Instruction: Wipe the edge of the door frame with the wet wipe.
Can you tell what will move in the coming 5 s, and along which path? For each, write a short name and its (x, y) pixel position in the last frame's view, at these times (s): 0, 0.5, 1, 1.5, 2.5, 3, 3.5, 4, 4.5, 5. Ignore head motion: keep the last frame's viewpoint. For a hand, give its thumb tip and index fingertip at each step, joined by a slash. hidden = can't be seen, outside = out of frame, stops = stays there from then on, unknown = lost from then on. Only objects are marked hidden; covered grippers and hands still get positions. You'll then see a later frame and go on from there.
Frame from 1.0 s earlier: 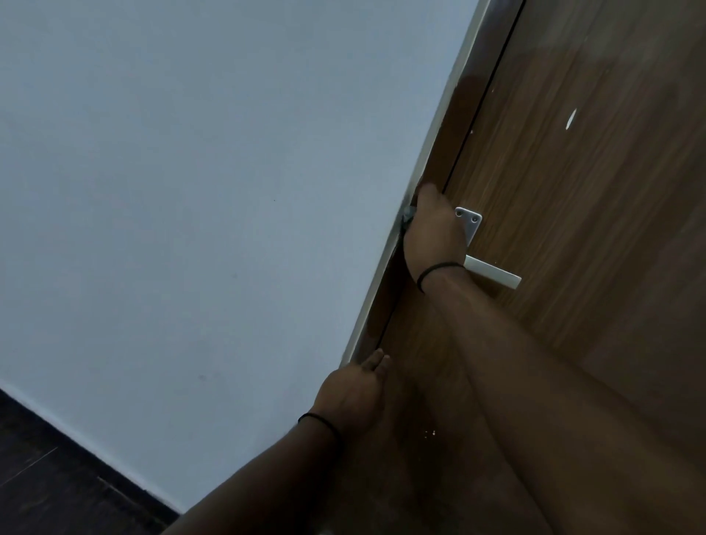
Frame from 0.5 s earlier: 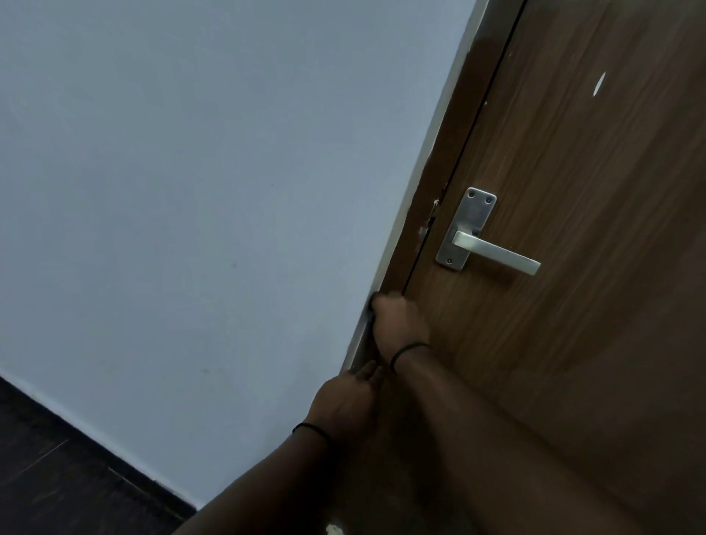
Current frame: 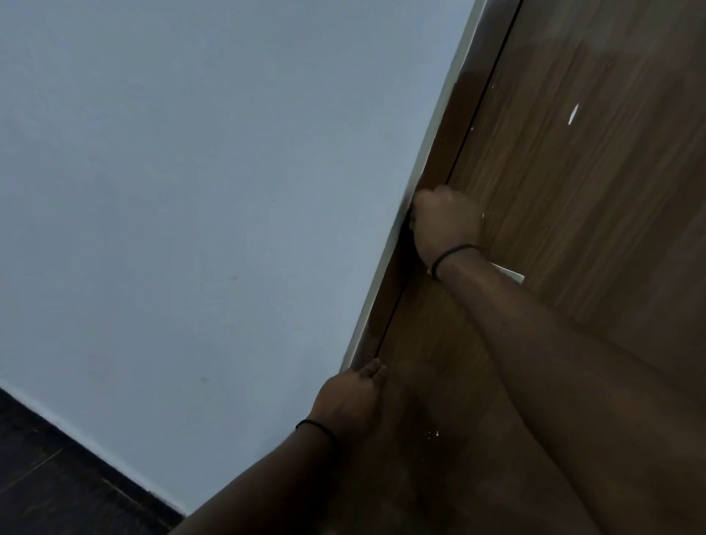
crumpled white wet wipe: (411, 221) (404, 245) (405, 304) (439, 306) (486, 272) (471, 236) (450, 249) (440, 251) (562, 310) (521, 316)
left hand: (377, 400)/(386, 363) (370, 379)/(379, 351) (384, 384)/(390, 356) (426, 301)/(422, 279) (476, 272)/(475, 259) (426, 265)/(426, 264) (414, 264)/(420, 260) (415, 267)/(425, 270) (441, 278)/(444, 275) (517, 326)/(513, 299)
right hand: (436, 212)/(428, 218) (415, 236)/(412, 241) (409, 274)/(400, 275) (456, 291)/(436, 290) (487, 272)/(489, 262) (477, 228)/(477, 218) (460, 244)/(449, 239) (450, 263)/(440, 257) (568, 314)/(563, 318) (528, 310)/(534, 299)

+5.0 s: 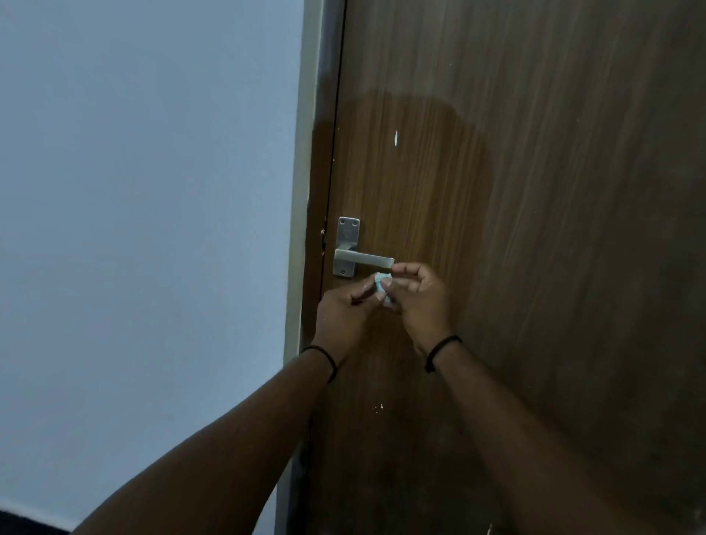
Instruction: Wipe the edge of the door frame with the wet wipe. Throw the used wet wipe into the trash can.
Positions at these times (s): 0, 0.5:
crumpled white wet wipe: (383, 287) (440, 180)
left hand: (379, 295)/(377, 276) (434, 180)/(437, 182)
right hand: (387, 282)/(389, 273) (442, 182)/(437, 167)

